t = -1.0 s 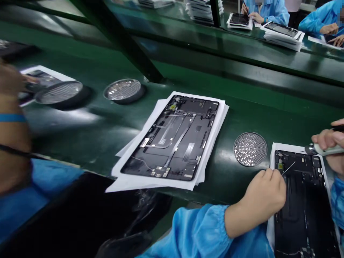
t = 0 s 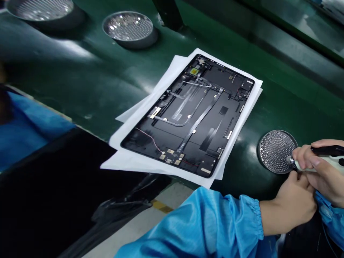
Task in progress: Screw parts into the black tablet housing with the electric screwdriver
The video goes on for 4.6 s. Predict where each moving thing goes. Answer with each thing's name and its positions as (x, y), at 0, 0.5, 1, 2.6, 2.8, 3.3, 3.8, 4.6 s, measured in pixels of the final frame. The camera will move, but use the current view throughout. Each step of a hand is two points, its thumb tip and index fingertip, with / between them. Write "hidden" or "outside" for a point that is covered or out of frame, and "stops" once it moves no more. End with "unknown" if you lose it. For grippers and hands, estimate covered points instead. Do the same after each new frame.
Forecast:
white electric screwdriver: (327, 161) (329, 165) outside outside outside (339, 154) outside outside
left hand: (313, 199)/(308, 196) (316, 210)/(310, 202) (273, 170)/(276, 170) (314, 194)/(311, 175) (313, 194)/(311, 179) (312, 194)/(310, 182) (313, 194)/(311, 176) (311, 194)/(312, 175)
right hand: (311, 156)/(318, 148) (313, 162)/(320, 149) outside outside (330, 151)/(339, 141) (324, 151)/(333, 141) outside outside

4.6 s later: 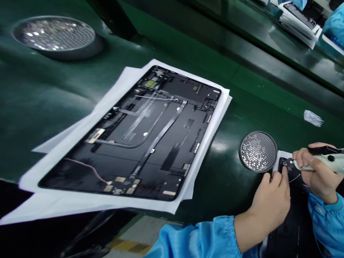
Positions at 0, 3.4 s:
white electric screwdriver: (324, 160) outside
left hand: (288, 192)/(288, 174) (333, 165)/(335, 168)
right hand: (306, 157)/(314, 149) outside

